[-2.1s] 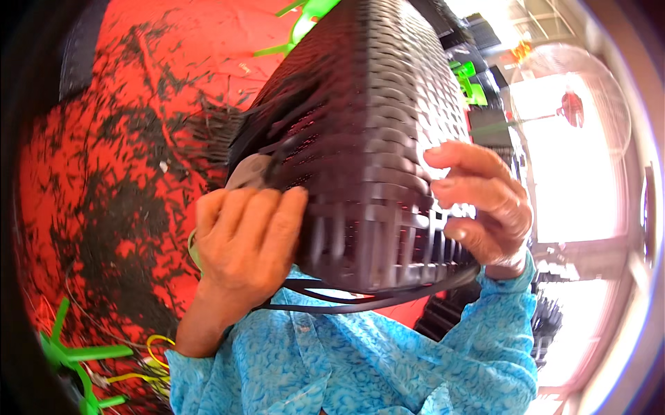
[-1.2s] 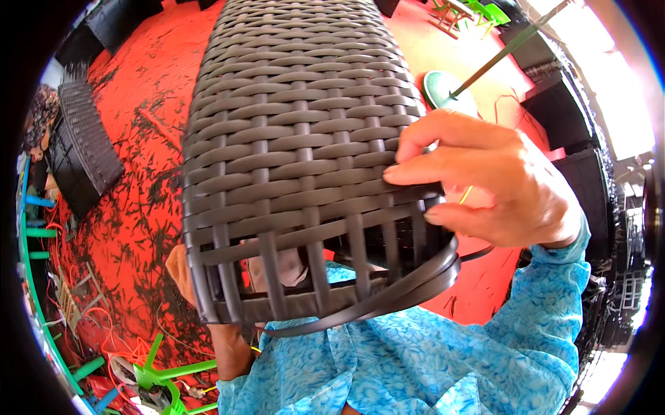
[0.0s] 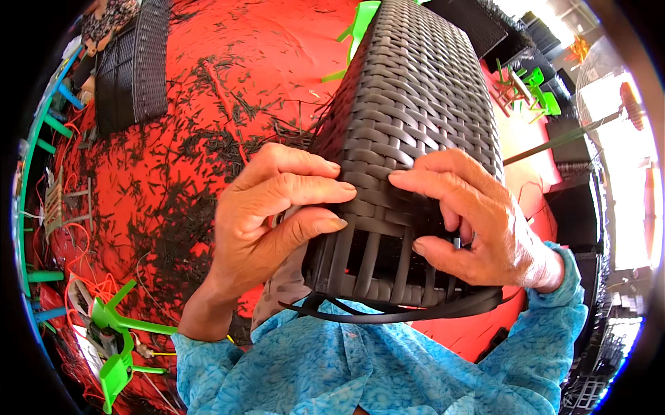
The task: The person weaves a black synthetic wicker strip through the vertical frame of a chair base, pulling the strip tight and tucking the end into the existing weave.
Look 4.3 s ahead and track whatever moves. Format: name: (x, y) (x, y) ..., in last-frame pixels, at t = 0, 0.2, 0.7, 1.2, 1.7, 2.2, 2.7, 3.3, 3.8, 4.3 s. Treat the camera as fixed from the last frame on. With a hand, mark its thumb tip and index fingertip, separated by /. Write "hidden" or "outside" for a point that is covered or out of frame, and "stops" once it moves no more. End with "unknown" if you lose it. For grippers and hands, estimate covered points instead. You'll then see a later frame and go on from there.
black woven wicker chair base: (405, 145) (393, 144) (374, 139) (385, 130) (455, 140) (441, 125) (450, 128) (441, 127) (439, 127) (448, 127)
left hand: (337, 223)/(341, 190) (345, 221)/(350, 181) (337, 243)/(355, 181) (336, 240)/(352, 183) (337, 186)/(366, 112) (284, 171)/(316, 102) (292, 174)/(321, 105) (296, 177)/(332, 111) (309, 172)/(333, 111) (383, 150)/(362, 75)
right hand: (432, 241)/(403, 180) (435, 240)/(396, 200) (404, 265)/(389, 154) (408, 211)/(383, 148) (462, 210)/(459, 152) (446, 195)/(439, 149) (458, 200)/(445, 160) (465, 198)/(451, 167) (465, 194)/(451, 169) (466, 196)/(450, 174)

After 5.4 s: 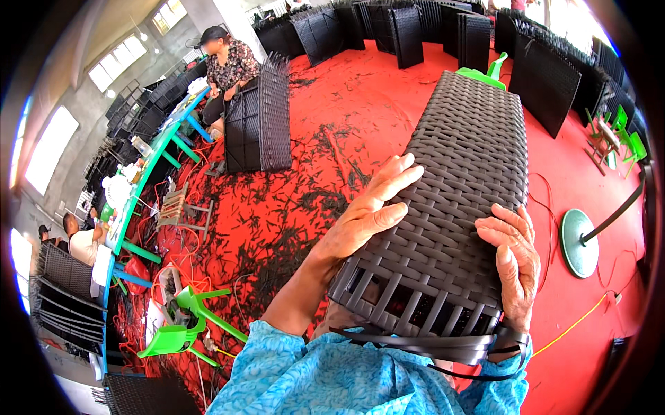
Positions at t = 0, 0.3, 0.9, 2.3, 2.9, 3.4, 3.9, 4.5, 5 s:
black woven wicker chair base: (452, 202) (432, 201) (446, 222) hidden (443, 225) (476, 216) (453, 212) (443, 210) (439, 220)
left hand: (405, 208)/(419, 167) (385, 200)/(398, 158) (414, 202)/(419, 165) unknown
right hand: (495, 244)/(480, 229) (489, 229)/(471, 212) (521, 232)/(488, 211) unknown

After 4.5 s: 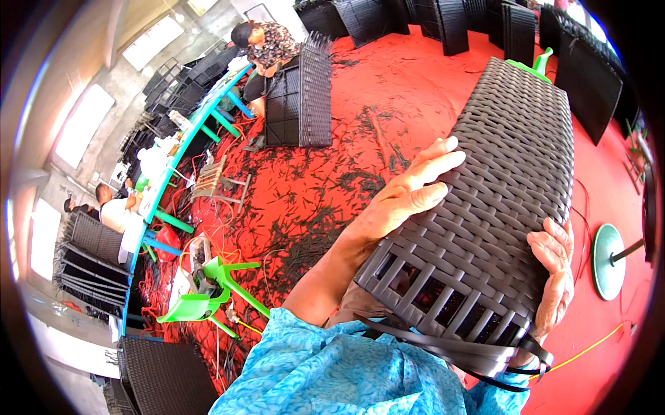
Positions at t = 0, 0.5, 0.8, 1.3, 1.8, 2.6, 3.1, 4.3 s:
black woven wicker chair base: (488, 207) (483, 218) (491, 239) (529, 253) (555, 276) (547, 278) (547, 278) (510, 238)
long black synthetic wicker strip: hidden hidden (519, 365) (519, 365) (580, 325) (578, 257) (573, 270) (513, 306)
left hand: (445, 192)/(462, 156) (436, 187)/(456, 160) (423, 166)/(439, 144) (491, 300)/(504, 271) (519, 330)/(532, 305) (519, 298)/(522, 289) (529, 295)/(534, 278) (457, 352)/(473, 356)
right hand: (560, 273)/(531, 243) (544, 270)/(526, 244) (565, 281)/(556, 258) (527, 355)/(523, 323) (574, 329)/(563, 305) (630, 306)/(636, 288) unknown

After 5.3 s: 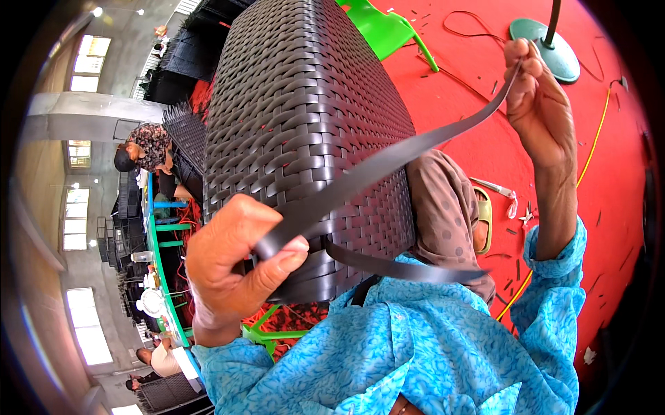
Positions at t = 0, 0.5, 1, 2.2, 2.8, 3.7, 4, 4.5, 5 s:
black woven wicker chair base: (306, 140) (306, 140) (306, 140) (306, 140) (306, 140) (275, 162) (274, 163) (274, 161) (276, 166)
long black synthetic wicker strip: (400, 154) (421, 181) (428, 199) (441, 195) (463, 206) (384, 234) (396, 227) (408, 236) (400, 241)
left hand: (309, 254)/(292, 238) (312, 294)/(298, 256) (321, 294)/(303, 258) (329, 288)/(307, 254) (331, 311)/(314, 245) (365, 297)/(371, 272) (368, 305)/(372, 284) (310, 245)/(308, 224) (321, 247)/(322, 224)
right hand: (538, 58)/(521, 38) (546, 61)/(534, 48) (552, 64)/(541, 52) (555, 77)/(546, 65) (604, 101)/(598, 88) (359, 204)/(376, 201) (367, 209)/(373, 194) (376, 212)/(374, 203) (357, 223)/(374, 200)

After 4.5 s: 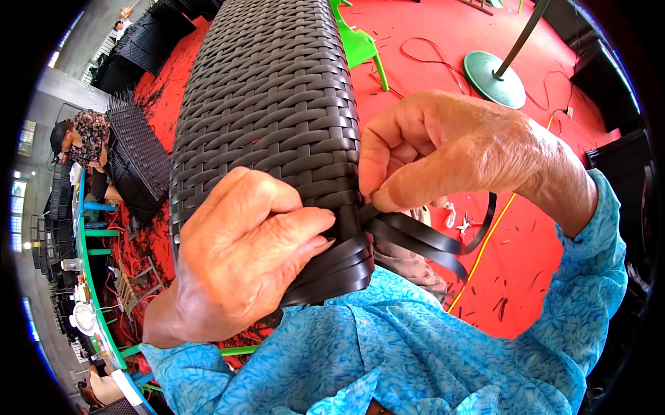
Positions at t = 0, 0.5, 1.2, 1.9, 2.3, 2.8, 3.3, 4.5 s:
black woven wicker chair base: (270, 140) (272, 146) (271, 149) (263, 154) (263, 154) (268, 147) (267, 146) (248, 145)
long black synthetic wicker strip: (405, 230) (400, 236) (402, 223) (313, 219) (257, 225) (336, 210) (319, 213) (254, 239)
left hand: (310, 240)/(320, 212) (318, 244)/(332, 214) (320, 237)/(323, 215) (220, 243)/(219, 220) (210, 236)/(206, 227) (291, 250)/(281, 224) (283, 243)/(290, 218) (236, 262)/(221, 244)
right hand: (390, 202)/(381, 195) (372, 213)/(381, 192) (375, 208)/(373, 172) (396, 178)/(386, 173) (292, 207)/(299, 193) (374, 199)/(404, 211) (342, 219)/(380, 214) (261, 227)/(288, 220)

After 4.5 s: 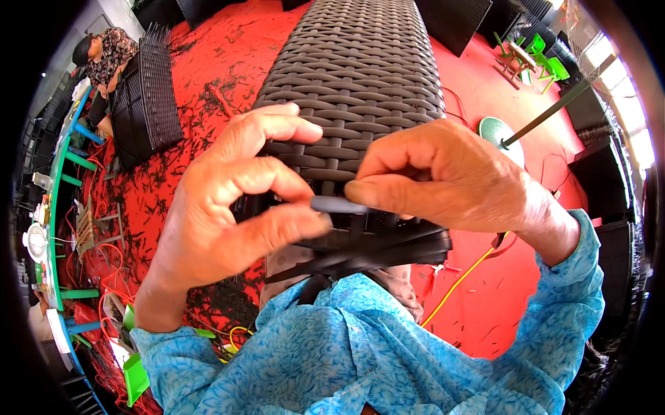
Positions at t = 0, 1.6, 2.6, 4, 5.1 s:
black woven wicker chair base: (353, 119) (329, 116) (343, 116) (305, 116) (286, 125)
long black synthetic wicker strip: (339, 204) (281, 196) (292, 198) (256, 185) (257, 168)
left hand: (312, 222)/(291, 199) (246, 206)/(244, 184) (257, 192)/(262, 177) (217, 170)/(227, 178) (267, 205)/(269, 195)
right hand: (360, 194)/(371, 199) (297, 191)/(335, 204) (309, 199)/(330, 197) (308, 162)/(309, 144) (234, 158)/(271, 180)

